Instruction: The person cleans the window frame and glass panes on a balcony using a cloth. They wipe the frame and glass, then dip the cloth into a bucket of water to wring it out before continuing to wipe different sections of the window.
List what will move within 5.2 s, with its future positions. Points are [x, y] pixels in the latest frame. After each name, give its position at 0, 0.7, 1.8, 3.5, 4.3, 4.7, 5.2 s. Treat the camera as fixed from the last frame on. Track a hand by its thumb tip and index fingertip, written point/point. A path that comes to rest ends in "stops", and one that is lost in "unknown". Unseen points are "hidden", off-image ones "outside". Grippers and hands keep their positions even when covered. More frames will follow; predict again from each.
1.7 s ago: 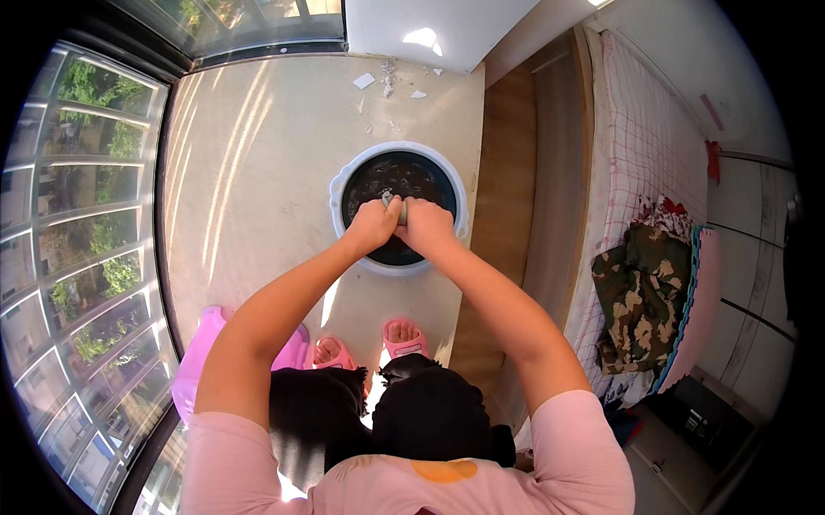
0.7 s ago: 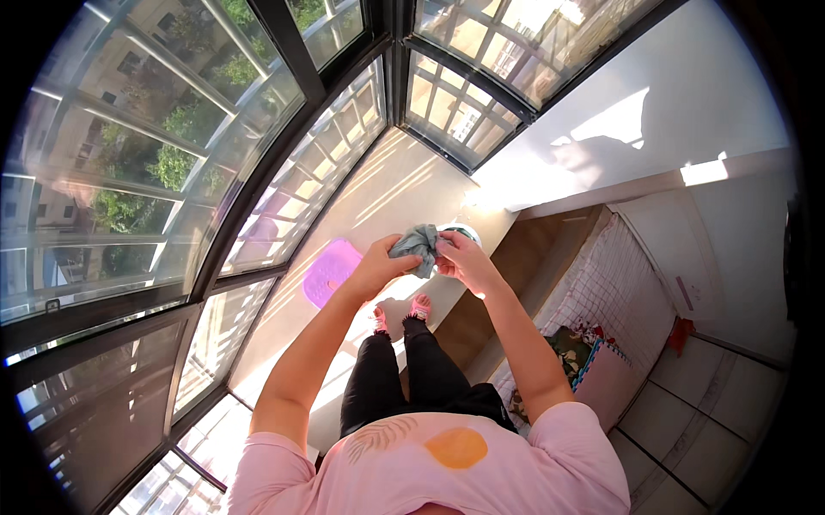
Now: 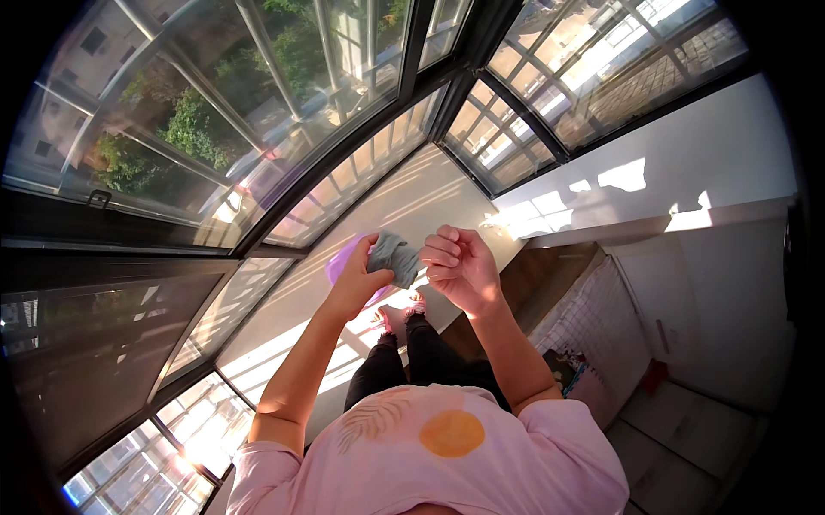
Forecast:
left hand: [392, 273]/[387, 239] [366, 241]/[378, 239] [362, 242]/[379, 234] unknown
right hand: [453, 229]/[461, 239] [393, 257]/[384, 238] [405, 259]/[403, 247] unknown

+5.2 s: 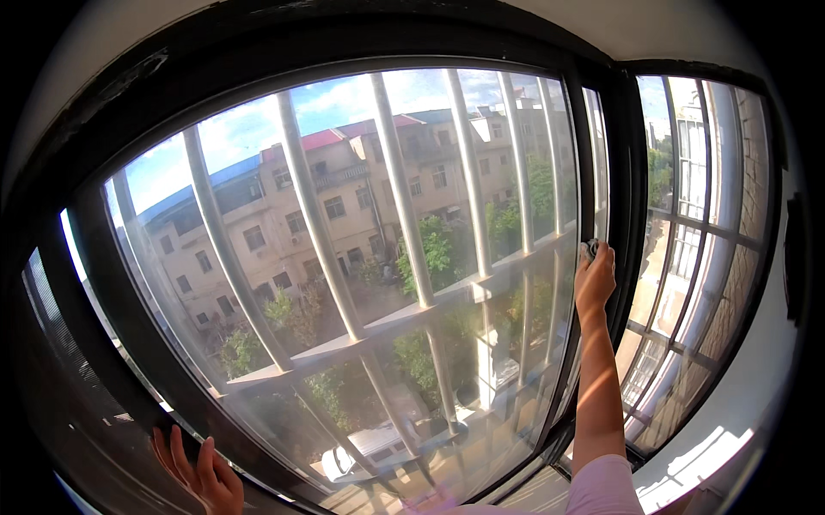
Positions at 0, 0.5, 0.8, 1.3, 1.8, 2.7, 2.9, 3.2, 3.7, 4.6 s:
grey-green cleaning cloth: [592, 248] [610, 234] [630, 231] [624, 227] [616, 224] [120, 115] [116, 146] [108, 149] stops
black-framed sliding glass window: [387, 283] [393, 275] [413, 273] [401, 274] stops
left hand: [201, 452]/[202, 442] [217, 450]/[214, 435] [222, 444]/[217, 431] [211, 445]/[200, 430] [187, 460]/[177, 443] [284, 438]/[283, 420] [256, 446]/[257, 430] [211, 422]/[212, 405] [85, 222]/[82, 163] [93, 337]/[79, 310]
right hand: [587, 252]/[598, 242] [608, 231]/[618, 225] [623, 226]/[634, 223] [619, 219]/[629, 226] [613, 216]/[623, 224] [126, 131]/[105, 134] [114, 179]/[92, 168] [102, 186]/[82, 163] [120, 182]/[93, 160] [107, 193]/[81, 163]

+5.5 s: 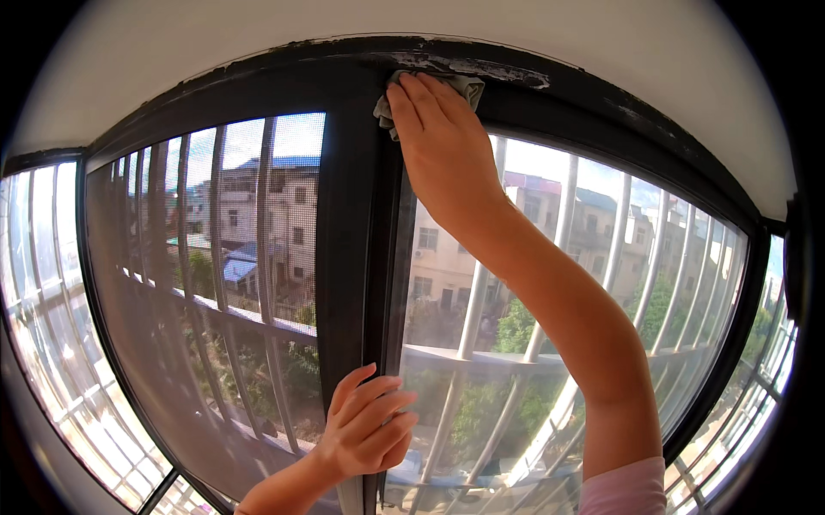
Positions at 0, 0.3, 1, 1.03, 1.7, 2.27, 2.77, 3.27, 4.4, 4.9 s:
grey-green cleaning cloth: [427, 100] [431, 96] [511, 110] [516, 110] [632, 144] [658, 158] [728, 202] [734, 210] [752, 234] [753, 234]
left hand: [398, 417]/[410, 419] [408, 422]/[420, 424] [418, 434]/[427, 437] [419, 436]/[428, 438] [463, 444]/[470, 441] [416, 435]/[417, 427] [405, 405]/[401, 390] [411, 393]/[409, 377] [416, 396]/[411, 375] unknown
right hand: [402, 127]/[399, 91] [411, 126]/[408, 87] [494, 139]/[491, 101] [503, 139]/[500, 101] [616, 161]/[618, 138] [648, 179]/[653, 156] [728, 212]/[731, 199] [729, 222]/[731, 208] [749, 238]/[751, 225] [753, 234]/[755, 222]

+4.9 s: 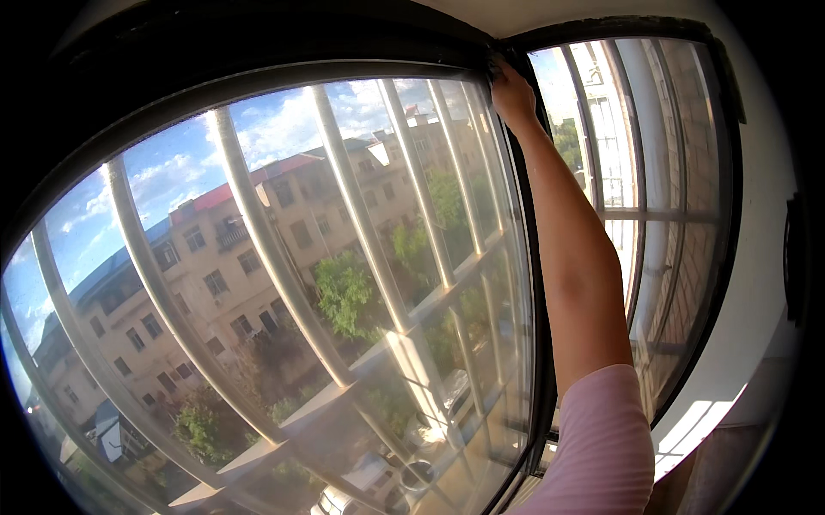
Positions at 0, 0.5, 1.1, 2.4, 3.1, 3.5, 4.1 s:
grey-green cleaning cloth: [495, 68] [531, 233] hidden [539, 360] [472, 86] [374, 49] hidden
right hand: [494, 67]/[491, 53] [530, 250]/[532, 230] [529, 244]/[531, 228] [531, 360]/[535, 355] [473, 90]/[476, 77] [374, 82]/[371, 50] unknown

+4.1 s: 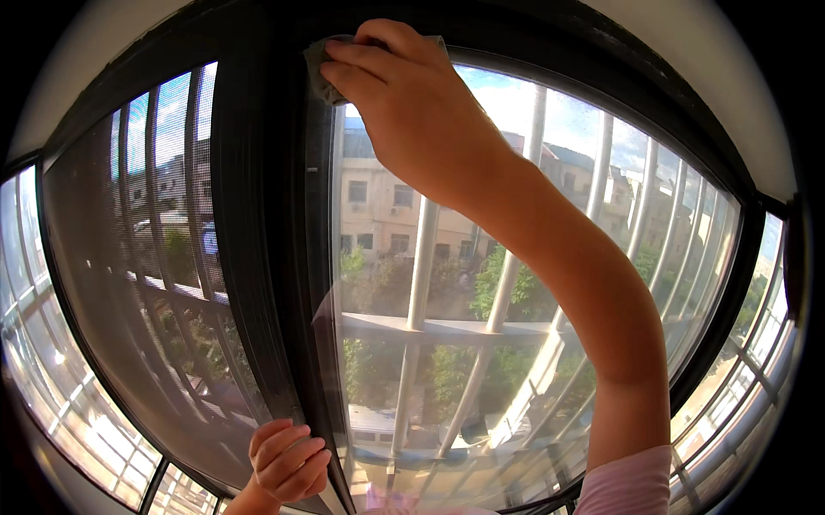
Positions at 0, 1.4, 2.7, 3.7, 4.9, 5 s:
grey-green cleaning cloth: [361, 64] [540, 244] [722, 174] [647, 324] [337, 393] [344, 443]
left hand: [315, 453]/[324, 455] [292, 452]/[304, 457] [361, 396]/[371, 385] [345, 430]/[352, 424] [273, 429]/[295, 432] [271, 434]/[293, 435]
right hand: [363, 121]/[327, 95] [492, 316]/[484, 273] [716, 187]/[725, 172] [625, 335]/[645, 311] [334, 422]/[314, 390] [352, 457]/[325, 439]

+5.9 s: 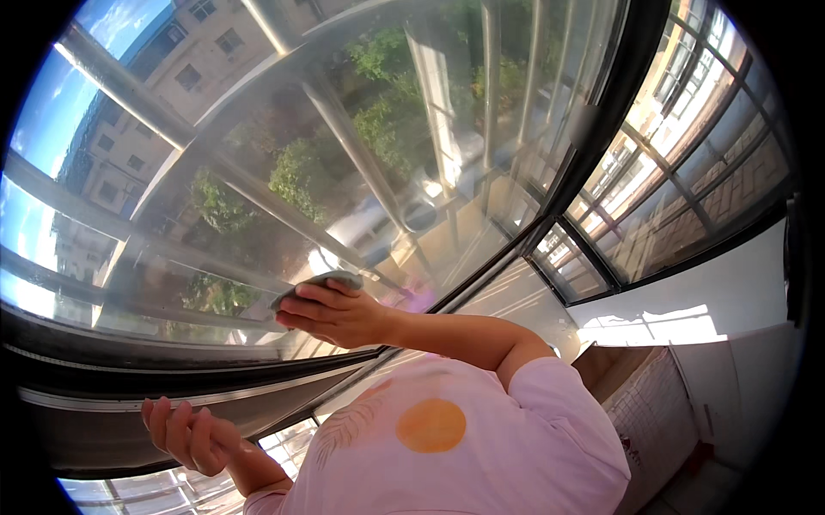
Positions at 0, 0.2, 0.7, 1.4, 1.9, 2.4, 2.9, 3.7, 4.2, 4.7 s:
grey-green cleaning cloth: [318, 290] [327, 260] [526, 135] [527, 78] [526, 178] [523, 177] [569, 140] [586, 118] [566, 158] [539, 208]
left hand: [192, 419]/[195, 410] [222, 390]/[214, 375] [265, 339]/[264, 338] [284, 328]/[276, 291] [317, 316]/[299, 278] [341, 316]/[317, 286] [366, 307]/[339, 291] [351, 313]/[323, 302] [340, 313]/[310, 301] [339, 309]/[315, 295]
right hand: [310, 322]/[280, 315] [330, 283]/[295, 280] [497, 139]/[527, 118] [482, 84]/[525, 52] [511, 177]/[530, 166] [510, 176]/[528, 165] [561, 137]/[572, 128] [577, 119]/[588, 112] [557, 159]/[569, 152] [537, 210]/[541, 207]

